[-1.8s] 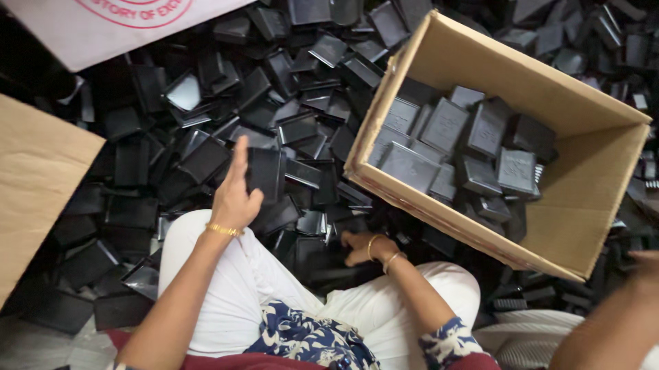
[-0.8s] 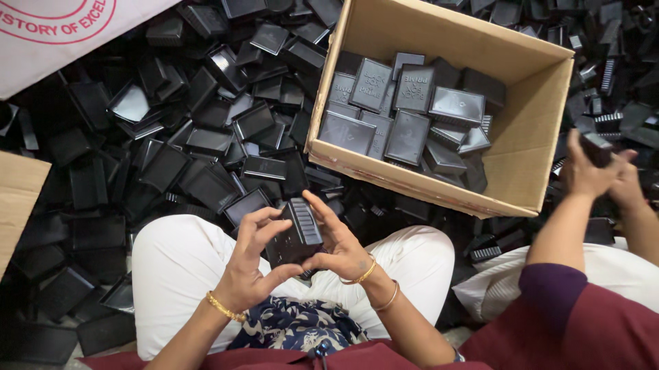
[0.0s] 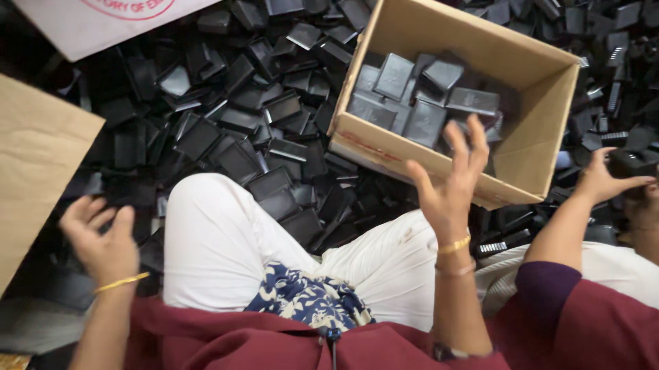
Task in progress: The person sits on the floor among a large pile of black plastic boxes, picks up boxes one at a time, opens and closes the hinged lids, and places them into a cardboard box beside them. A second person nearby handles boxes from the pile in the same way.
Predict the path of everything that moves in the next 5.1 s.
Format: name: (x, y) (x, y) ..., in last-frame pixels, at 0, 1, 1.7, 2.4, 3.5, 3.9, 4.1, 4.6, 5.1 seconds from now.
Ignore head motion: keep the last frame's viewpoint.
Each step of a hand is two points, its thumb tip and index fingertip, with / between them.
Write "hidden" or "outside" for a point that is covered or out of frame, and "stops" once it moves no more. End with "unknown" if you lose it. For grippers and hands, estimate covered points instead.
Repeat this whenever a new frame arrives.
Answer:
black plastic box: hidden hidden hidden (497, 237) (323, 179) (336, 180) (325, 181) (514, 134) (514, 134)
left hand: (131, 208)/(87, 196) (217, 139)/(199, 124) (236, 153)/(251, 135) (274, 150)/(294, 137) (328, 183)/(318, 162) (326, 192)/(327, 156) (317, 182)/(312, 156) (236, 178)/(253, 153) (248, 180)/(253, 146)
right hand: (410, 163)/(452, 128) (352, 229)/(340, 215) (519, 178)/(529, 158) (480, 224)/(517, 218) (319, 205)/(355, 152) (343, 188)/(355, 154) (336, 180)/(337, 157) (309, 169)/(297, 154) (285, 206)/(290, 175)

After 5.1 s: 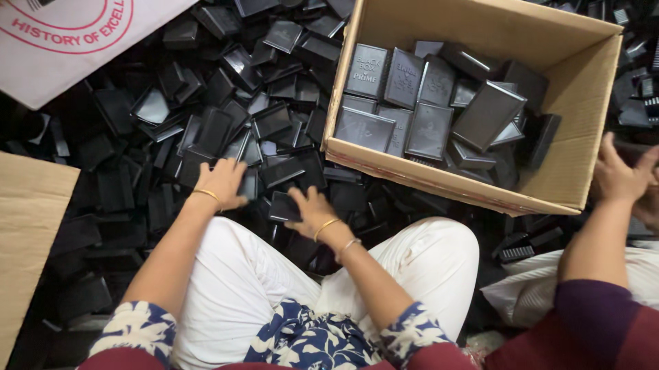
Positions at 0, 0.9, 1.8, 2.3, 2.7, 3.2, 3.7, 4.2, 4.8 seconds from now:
black plastic box: (286, 207) (310, 214) (321, 201) (319, 216) (318, 206) (328, 218) (326, 219) (322, 200) (512, 77)
left hand: (246, 202)/(246, 165) (308, 235)/(297, 205) (305, 233)/(300, 201) (323, 253)/(307, 203) (316, 235)/(310, 197) (320, 251)/(318, 203) (322, 255)/(318, 208) (299, 229)/(295, 203) (286, 187)/(275, 166)
right hand: (287, 226)/(289, 193) (324, 203)/(343, 171) (344, 204)/(343, 166) (329, 204)/(325, 173) (328, 206)/(330, 184) (350, 216)/(346, 167) (337, 219)/(325, 177) (342, 197)/(339, 178) (286, 234)/(286, 208)

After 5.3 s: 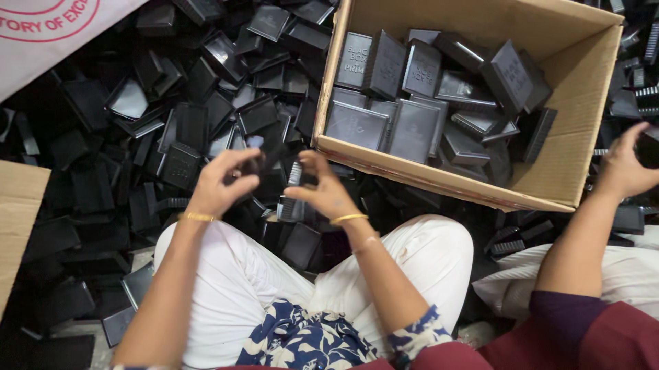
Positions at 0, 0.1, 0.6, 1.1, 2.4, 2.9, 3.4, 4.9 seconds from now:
black plastic box: (263, 164) (271, 185) (287, 190) (357, 117) (435, 100) stops
black plastic box: hidden hidden hidden hidden (263, 173) (269, 186) (274, 187) (436, 40)
left hand: (257, 182)/(257, 154) (257, 210)/(261, 178) (275, 235)/(277, 193) (245, 185)/(228, 146) (231, 184)/(197, 143) (271, 219)/(254, 173) (271, 222)/(262, 174) (200, 217)/(184, 206)
right hand: (290, 194)/(300, 159) (298, 192)/(305, 149) (303, 200)/(307, 152) (374, 133)/(372, 120) (257, 199)/(264, 149) (285, 221)/(276, 161) (280, 219)/(287, 149) (278, 219)/(289, 196)

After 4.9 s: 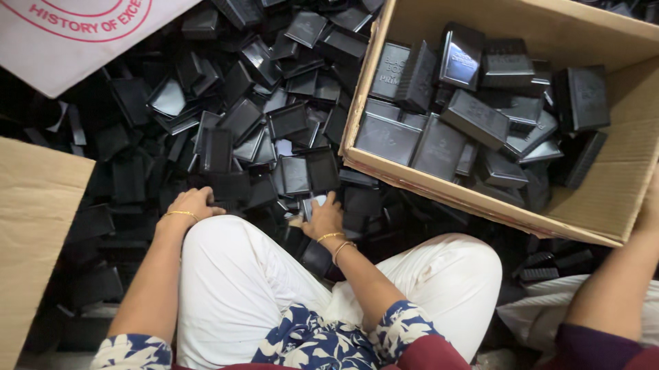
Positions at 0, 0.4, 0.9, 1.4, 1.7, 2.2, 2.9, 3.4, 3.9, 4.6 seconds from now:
black plastic box: (314, 208) (310, 191) (294, 189) (307, 187) (298, 197) (534, 69) stops
black plastic box: hidden hidden hidden hidden hidden hidden hidden hidden (290, 218) (304, 217)
left hand: (225, 214)/(211, 202) (239, 191)/(225, 171) (291, 224)/(283, 183) (304, 233)/(286, 187) (282, 221)/(274, 193) (142, 222)/(100, 215) (159, 224)/(122, 252) (258, 125)/(254, 110) (129, 222)/(77, 255) (235, 165)/(221, 159)
right hand: (300, 222)/(312, 200) (310, 205)/(318, 162) (311, 219)/(319, 151) (329, 180)/(334, 145) (315, 202)/(319, 179) (305, 232)/(304, 196) (321, 257)/(305, 238) (348, 188)/(346, 178) (290, 225)/(290, 216) (301, 237)/(295, 194)

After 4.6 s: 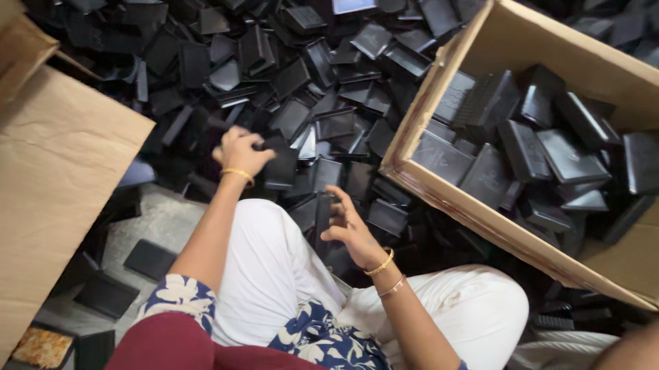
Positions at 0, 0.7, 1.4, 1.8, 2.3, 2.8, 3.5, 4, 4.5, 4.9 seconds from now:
black plastic box: (324, 218) (347, 186) (347, 191) (356, 196) (349, 207) (614, 132) stops
black plastic box: hidden hidden hidden hidden hidden hidden (326, 208) (363, 203) (345, 217) (340, 209)
left hand: (273, 154)/(262, 145) (337, 206)/(336, 171) (353, 221)/(350, 172) (362, 228)/(362, 183) (330, 227)/(336, 196) (127, 258)/(72, 288) (234, 202)/(229, 200) (273, 193)/(272, 190) (346, 247)/(346, 209) (342, 243)/(345, 204)
right hand: (328, 237)/(328, 193) (365, 210)/(372, 171) (358, 223)/(386, 168) (387, 203)/(395, 169) (388, 216)/(394, 196) (314, 216)/(334, 187) (325, 225)/(333, 200) (344, 226)/(363, 186) (340, 232)/(353, 179) (341, 248)/(361, 177)

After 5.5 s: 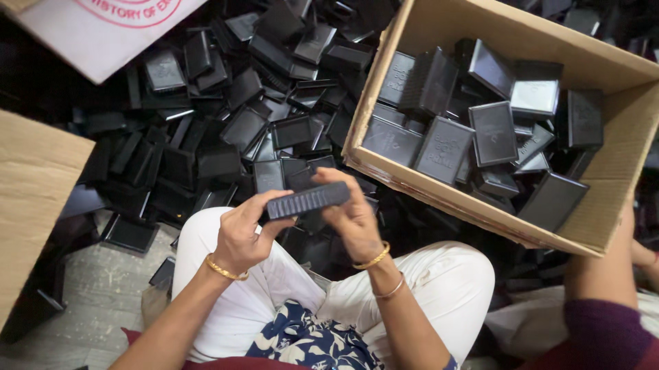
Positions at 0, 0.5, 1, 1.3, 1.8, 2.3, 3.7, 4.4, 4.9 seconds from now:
black plastic box: (307, 200) (425, 162) hidden hidden hidden hidden hidden hidden hidden
black plastic box: hidden hidden hidden hidden hidden (319, 211) (301, 195) (337, 211) (447, 154)
left hand: (295, 220)/(288, 193) (75, 257)/(35, 272) (71, 230)/(39, 245) (150, 174)/(118, 178) (246, 145)/(238, 140) (211, 159)/(214, 152) (290, 221)/(291, 174) (305, 227)/(319, 192) (198, 98)/(191, 78)
right hand: (322, 215)/(326, 176) (388, 177)/(393, 173) (302, 226)/(298, 209) (305, 261)/(292, 232) (321, 236)/(310, 225) (327, 228)/(327, 232) (319, 227)/(332, 173) (355, 219)/(362, 170) (411, 161)/(425, 146)

